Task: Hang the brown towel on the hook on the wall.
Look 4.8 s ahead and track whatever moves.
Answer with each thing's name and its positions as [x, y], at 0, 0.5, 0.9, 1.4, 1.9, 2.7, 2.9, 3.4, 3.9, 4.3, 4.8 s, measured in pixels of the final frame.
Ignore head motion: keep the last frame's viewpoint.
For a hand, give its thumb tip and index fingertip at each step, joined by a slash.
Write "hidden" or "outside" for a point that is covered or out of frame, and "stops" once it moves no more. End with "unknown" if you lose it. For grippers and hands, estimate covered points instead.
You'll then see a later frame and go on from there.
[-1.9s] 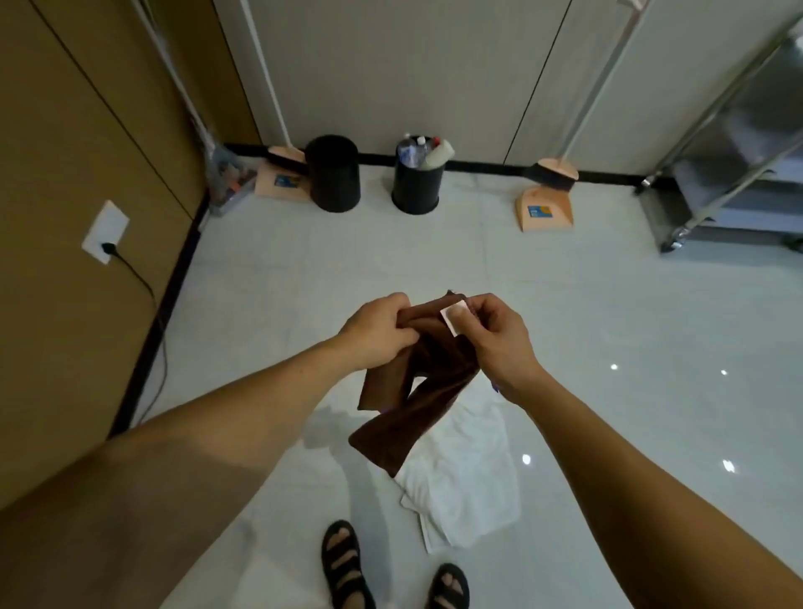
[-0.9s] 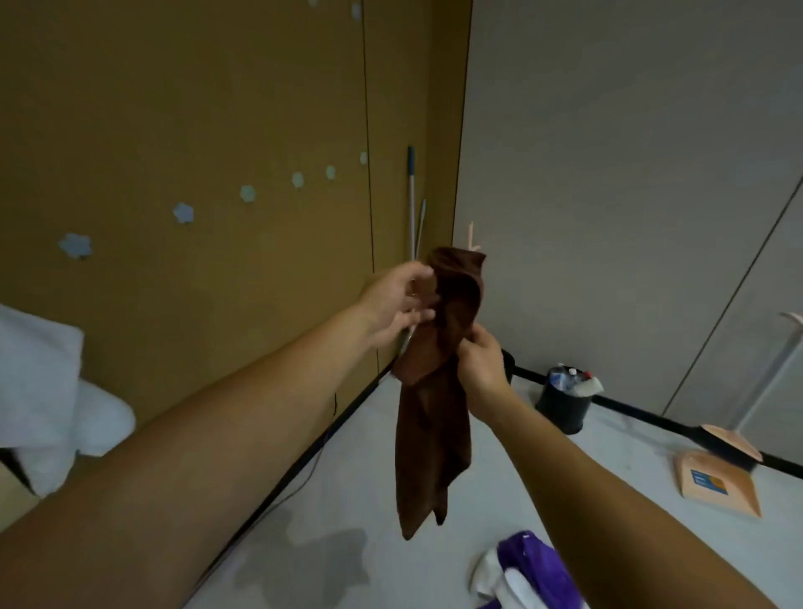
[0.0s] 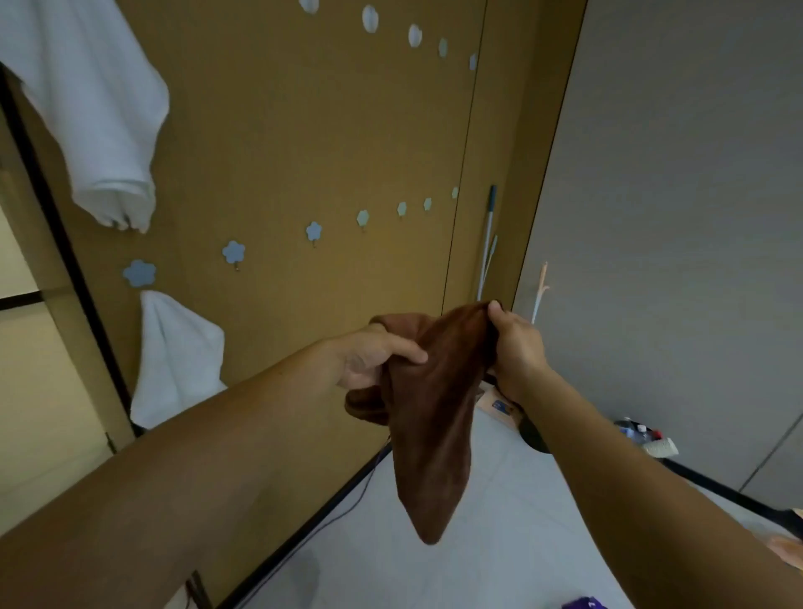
brown towel: [433, 402] [394, 434] [437, 432] [417, 400] [391, 424] [416, 432] [406, 428] [337, 356] [294, 348] [266, 310] [264, 326]
left hand: [427, 363]/[435, 354] [385, 333]/[397, 359] [357, 355]/[361, 364] [309, 355]/[313, 363] [303, 340]/[302, 345] [345, 396]/[331, 398] [331, 369]/[322, 391] [253, 311]/[269, 293] [268, 289]/[257, 291] [220, 251]/[218, 267] [228, 299]/[234, 312]
right hand: [487, 302]/[474, 313] [464, 322]/[458, 339] [505, 292]/[494, 300] [480, 315]/[484, 319] [478, 338]/[485, 343] [460, 367]/[461, 364] [440, 332]/[456, 353] [383, 289]/[371, 292] [294, 271]/[293, 280] [256, 245]/[257, 251] [246, 274]/[260, 274]

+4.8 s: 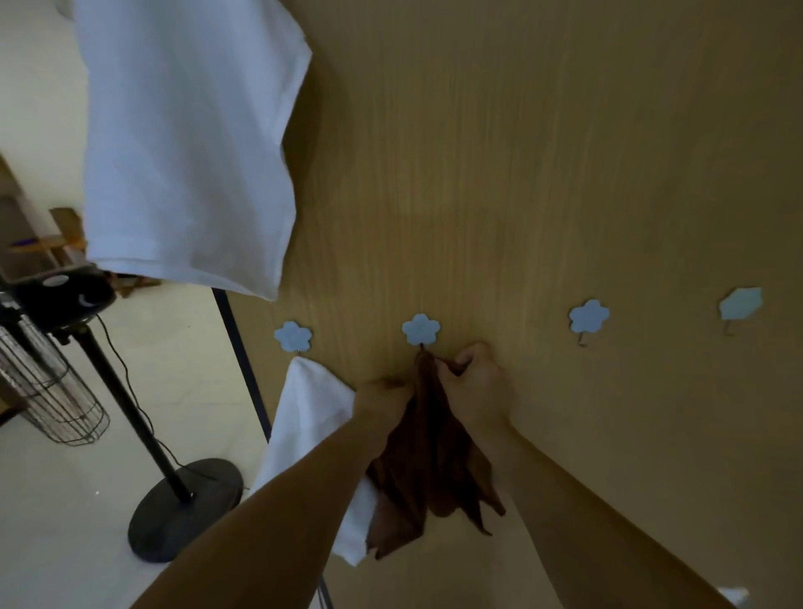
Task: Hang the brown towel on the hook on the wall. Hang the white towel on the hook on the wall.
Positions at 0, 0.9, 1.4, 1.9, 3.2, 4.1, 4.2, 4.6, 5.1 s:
brown towel: [429, 452] [424, 463] [435, 451] [419, 471] hidden hidden hidden hidden hidden
left hand: [406, 383]/[404, 405] [423, 393]/[413, 365] [415, 462]/[403, 425] [410, 399]/[413, 344] unknown
right hand: [436, 359]/[456, 365] [428, 412]/[437, 366] [461, 458]/[478, 412] [432, 419]/[433, 405] unknown

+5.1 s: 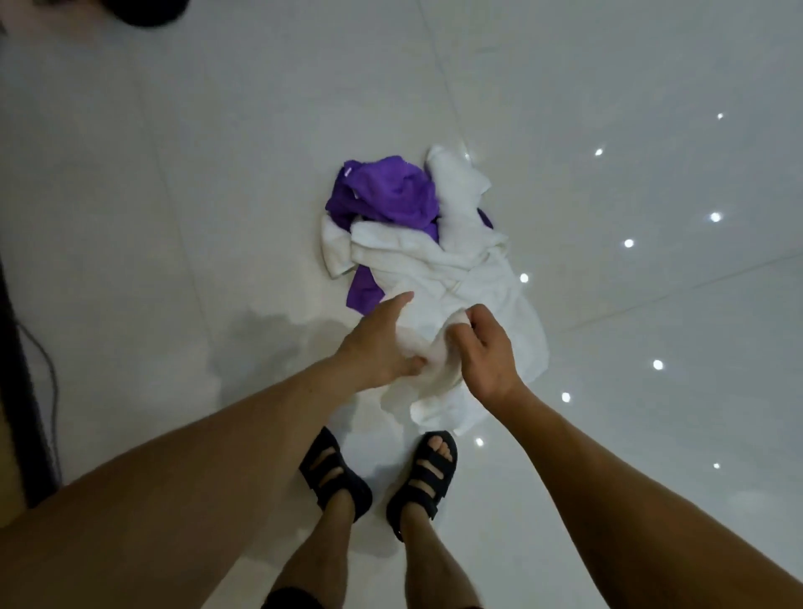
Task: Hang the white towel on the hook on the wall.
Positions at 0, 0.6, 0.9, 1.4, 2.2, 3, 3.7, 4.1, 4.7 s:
white towel: [439, 345] [318, 178] hidden hidden hidden hidden hidden hidden hidden

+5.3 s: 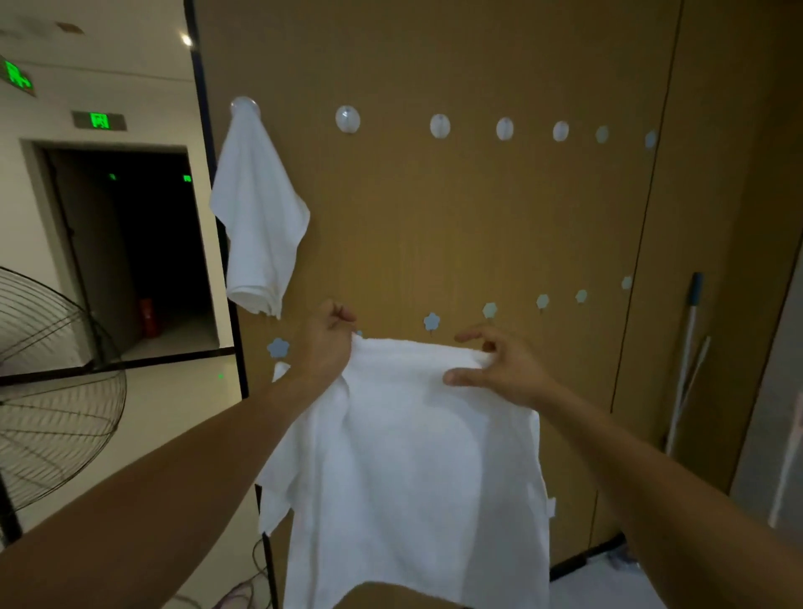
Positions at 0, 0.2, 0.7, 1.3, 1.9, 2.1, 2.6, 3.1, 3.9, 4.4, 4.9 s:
white towel: [424, 471] [415, 428] [379, 310] [346, 215] [349, 220] [345, 223] [352, 230] [363, 245] [358, 235] [358, 235] hidden
left hand: [340, 323]/[353, 322] [396, 327]/[383, 323] [347, 210]/[350, 225] [317, 92]/[313, 106] [339, 146]/[324, 150] [337, 136]/[333, 120] [349, 156]/[341, 144] [359, 218]/[349, 204] unknown
right hand: [444, 371]/[455, 345] [442, 306]/[446, 311] [384, 224]/[397, 231] [364, 89]/[367, 96] [366, 130]/[373, 120] [359, 142]/[353, 140] [353, 159]/[354, 148] [354, 211]/[365, 193] [381, 317]/[411, 297] [500, 450]/[523, 432] outside

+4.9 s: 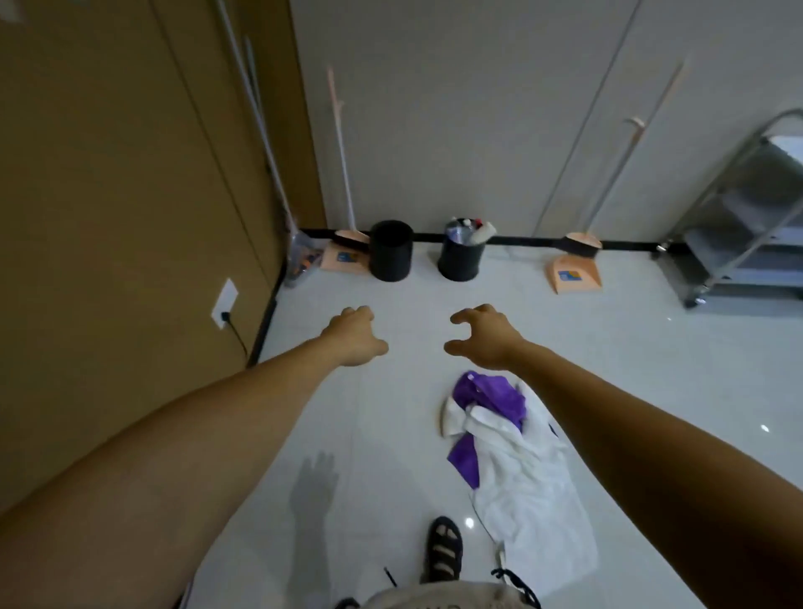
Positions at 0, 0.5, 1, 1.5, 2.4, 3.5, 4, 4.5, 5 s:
white towel: [529, 496] [529, 496] [529, 496] [529, 496] [565, 398] [467, 233] [387, 247] [251, 304] [257, 304]
left hand: [386, 344]/[366, 314] [544, 434]/[535, 414] [500, 498]/[490, 485] [483, 516]/[479, 504] [588, 379]/[589, 353] [484, 146]/[476, 157] [364, 128]/[358, 141] [49, 199]/[88, 215] outside
right hand: [444, 348]/[454, 321] [600, 451]/[607, 440] [534, 519]/[538, 519] [503, 540]/[513, 537] [595, 321]/[595, 328] [479, 118]/[472, 139] [391, 143]/[396, 149] [320, 93]/[320, 105] [301, 120]/[307, 124]

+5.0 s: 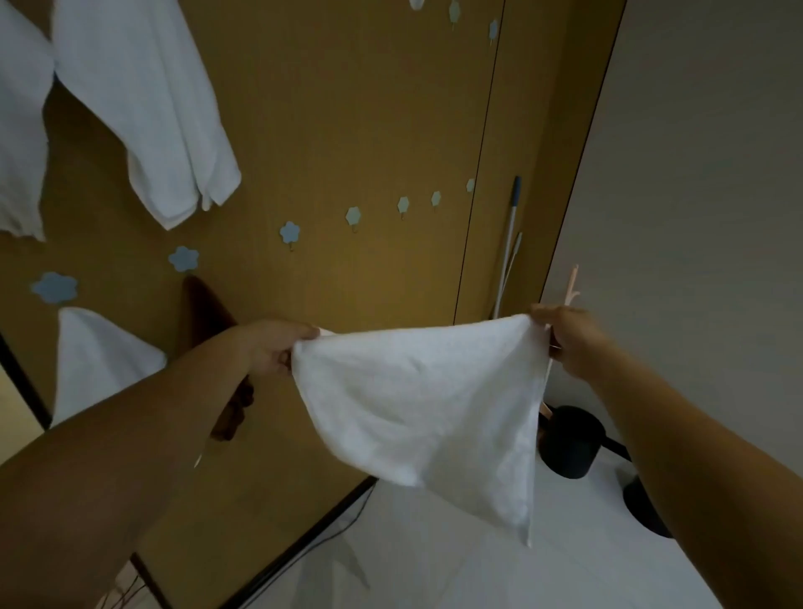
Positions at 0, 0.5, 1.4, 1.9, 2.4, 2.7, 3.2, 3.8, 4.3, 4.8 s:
white towel: [433, 408] [417, 393] [422, 420] [404, 414] [437, 402] [429, 369] [363, 277] [315, 123] [301, 51] [303, 59]
left hand: [321, 340]/[322, 343] [318, 310]/[318, 313] [312, 341]/[311, 349] [305, 332]/[303, 337] [346, 332]/[328, 334] [338, 274]/[328, 272] [349, 200]/[324, 198] outside outside outside
right hand: [526, 310]/[529, 314] [514, 320]/[519, 307] [509, 327]/[513, 323] [493, 346]/[504, 338] [496, 314]/[508, 323] [484, 260]/[486, 257] [374, 179]/[372, 191] outside/[328, 18] outside outside

